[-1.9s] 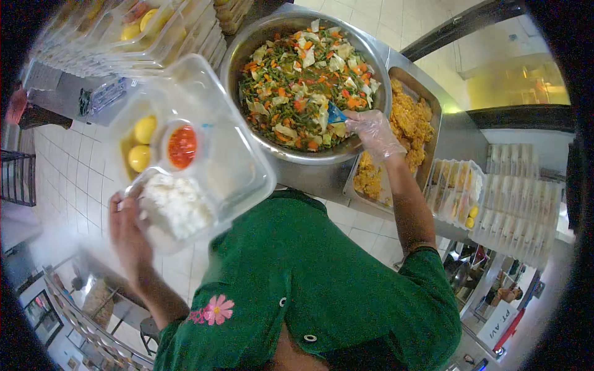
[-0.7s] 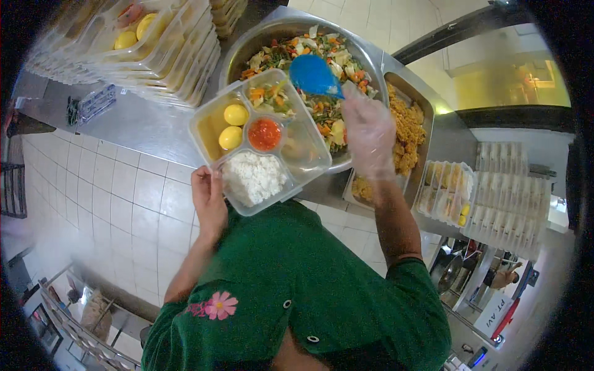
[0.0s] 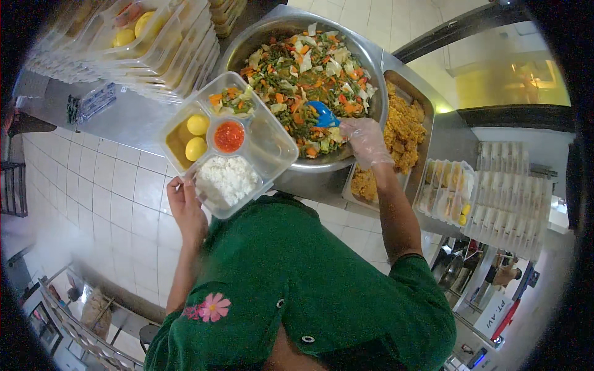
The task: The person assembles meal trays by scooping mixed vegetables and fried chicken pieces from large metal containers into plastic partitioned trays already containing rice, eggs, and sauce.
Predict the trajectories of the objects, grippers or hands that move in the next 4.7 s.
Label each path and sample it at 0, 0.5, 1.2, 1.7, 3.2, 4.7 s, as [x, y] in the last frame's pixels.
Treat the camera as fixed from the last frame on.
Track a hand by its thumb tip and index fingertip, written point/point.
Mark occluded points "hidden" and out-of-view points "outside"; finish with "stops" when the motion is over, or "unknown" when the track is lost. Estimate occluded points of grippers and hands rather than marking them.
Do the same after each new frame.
blue plastic serving spoon: [324, 116] [296, 97] [313, 76] [342, 121] [399, 174] [399, 174]
clear partitioned meal tray: [229, 144] [258, 144] [251, 139] [247, 132] [287, 122] [427, 169]
left hand: [186, 181]/[186, 178] [212, 170]/[211, 168] [205, 159]/[203, 156] [194, 146]/[194, 142] [235, 137]/[234, 132] [404, 148]/[398, 142]
right hand: [342, 127]/[342, 121] [337, 117]/[335, 112] [351, 108]/[353, 111] [361, 144]/[364, 149] [381, 185]/[380, 179] [449, 212]/[447, 205]

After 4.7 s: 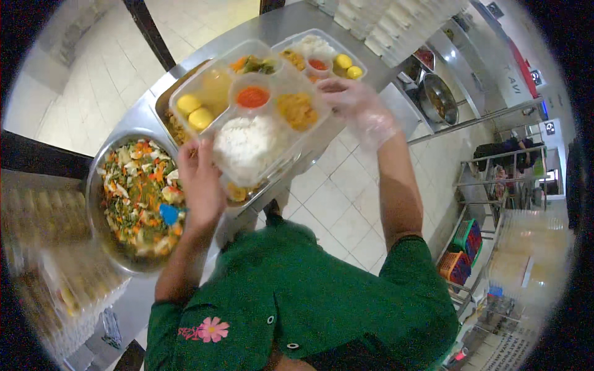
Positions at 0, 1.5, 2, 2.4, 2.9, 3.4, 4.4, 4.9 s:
blue plastic serving spoon: [171, 214] [169, 213] [145, 206] [154, 213] [159, 191] [154, 186] [93, 241] [98, 221]
clear partitioned meal tray: [251, 109] [342, 52] stops
clear partitioned meal tray: [63, 295] [63, 295] [62, 269] [64, 274] [58, 279] [48, 271] [121, 200] [120, 206]
left hand: [205, 139]/[202, 140] [61, 330]/[62, 330] [51, 302]/[53, 295] [49, 304]/[53, 298] [47, 315]/[51, 306] [45, 318]/[47, 304] [111, 244]/[111, 241] [114, 252]/[116, 251]
right hand: [321, 97]/[318, 93] [202, 183]/[206, 176] [175, 169]/[180, 164] [182, 186]/[182, 182] [189, 168]/[187, 162] [186, 161]/[181, 157] [116, 188]/[115, 178] [142, 177]/[140, 171]

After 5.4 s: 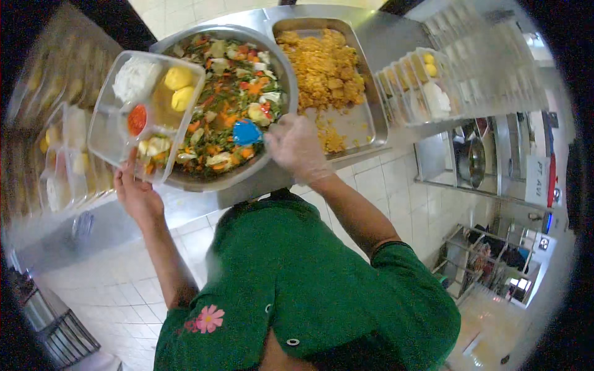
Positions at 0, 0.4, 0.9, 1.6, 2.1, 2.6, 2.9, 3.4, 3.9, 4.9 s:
clear partitioned meal tray: [146, 116] [183, 118] [221, 119] [236, 109] [237, 112] [265, 112] [304, 121] [338, 119] [436, 64] [447, 78]
golden fried piece: hidden hidden hidden hidden [329, 110] [365, 75] [294, 73] [306, 86] [420, 39] [437, 61]
left hand: [128, 164]/[126, 161] [152, 171]/[151, 161] [188, 169]/[187, 161] [190, 147]/[191, 140] [193, 148]/[190, 143] [216, 137]/[214, 132] [254, 134]/[252, 131] [288, 126]/[286, 123] [416, 61]/[408, 58] [424, 92]/[414, 88]
right hand: [282, 134]/[289, 129] [341, 88]/[342, 85] [333, 120]/[338, 105] [352, 109]/[358, 100] [334, 119]/[340, 118] [383, 81]/[382, 79] [316, 60]/[311, 55] [349, 67]/[336, 58] [494, 171]/[498, 162] [453, 154]/[453, 145]

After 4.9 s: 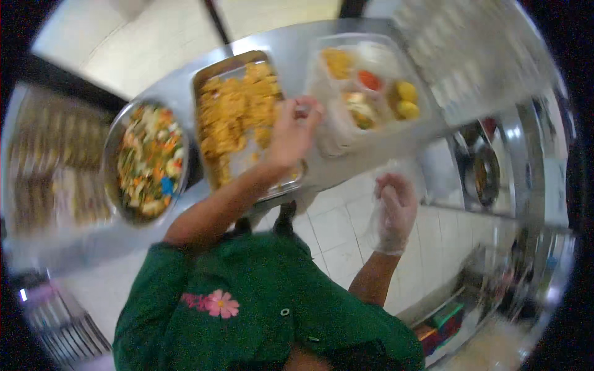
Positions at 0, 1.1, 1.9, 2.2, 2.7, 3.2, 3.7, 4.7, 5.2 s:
blue plastic serving spoon: [168, 187] [167, 172] [162, 167] [163, 162] [172, 143] [166, 132] [177, 158] [124, 161] [106, 164]
clear partitioned meal tray: hidden [75, 189] [70, 202] [71, 217] [101, 226] [127, 217] [124, 224] [141, 202] [145, 198]
left hand: [321, 112]/[313, 109] [56, 214]/[58, 209] [53, 226]/[58, 222] [60, 247]/[64, 243] [88, 260]/[91, 257] [112, 250]/[114, 248] [111, 254]/[112, 252] [121, 232]/[121, 231] [123, 231]/[124, 228]
right hand: [384, 190]/[387, 175] [187, 178]/[190, 175] [168, 162]/[171, 158] [172, 159]/[173, 155] [179, 141]/[180, 136] [175, 131]/[180, 128] [182, 152]/[185, 149] [131, 155]/[130, 149] [122, 165]/[108, 155]

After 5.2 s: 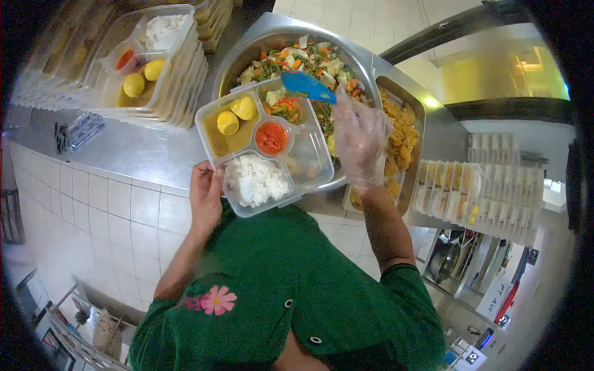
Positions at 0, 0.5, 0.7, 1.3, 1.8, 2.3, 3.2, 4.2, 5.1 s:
blue plastic serving spoon: [308, 87] [319, 89] [356, 93] [323, 165] [323, 165] [323, 165] [323, 165] [323, 165] [319, 155]
clear partitioned meal tray: [266, 145] [267, 139] [266, 134] [273, 119] [332, 142] [352, 149] [423, 170] [466, 191] [475, 193]
golden fried piece: hidden hidden hidden hidden hidden [390, 146] [420, 191] [473, 216] hidden
left hand: [218, 170]/[216, 165] [213, 159]/[212, 153] [212, 153]/[212, 147] [207, 136]/[205, 129] [265, 173]/[260, 162] [287, 180]/[282, 170] [374, 152]/[370, 145] [454, 186]/[451, 177] [77, 93]/[85, 88]
right hand: [343, 117]/[344, 93] [350, 120]/[354, 108] [374, 130]/[379, 124] [378, 179]/[380, 177] [377, 147]/[379, 148] [391, 151]/[393, 150] [406, 214]/[405, 209] [369, 224]/[367, 219] [329, 169]/[336, 166]

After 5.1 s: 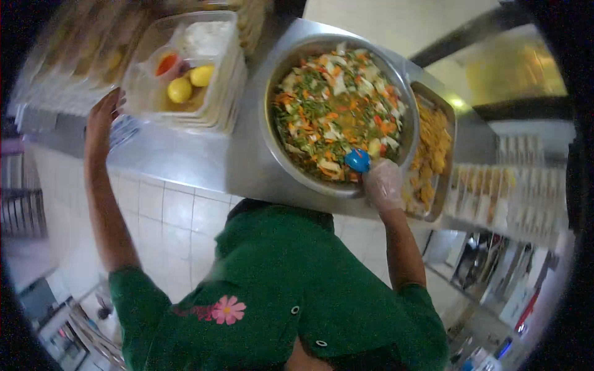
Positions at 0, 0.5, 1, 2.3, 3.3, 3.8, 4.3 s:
blue plastic serving spoon: [359, 161] [365, 123] [342, 123] [363, 146] [350, 107] [369, 160] [364, 161]
clear partitioned meal tray: [180, 65] [177, 65] [175, 75] [310, 63] [328, 79] [323, 64] [380, 111]
left hand: [112, 94]/[119, 89] [124, 75]/[131, 74] [116, 101]/[127, 96] [272, 86]/[263, 77] [301, 108]/[291, 102] [276, 90]/[269, 82] [296, 130]/[296, 119]
right hand: [369, 175]/[375, 173] [388, 135]/[388, 135] [356, 132]/[357, 126] [376, 153]/[372, 147] [381, 137]/[384, 116] [377, 179]/[381, 175] [430, 172]/[428, 169]

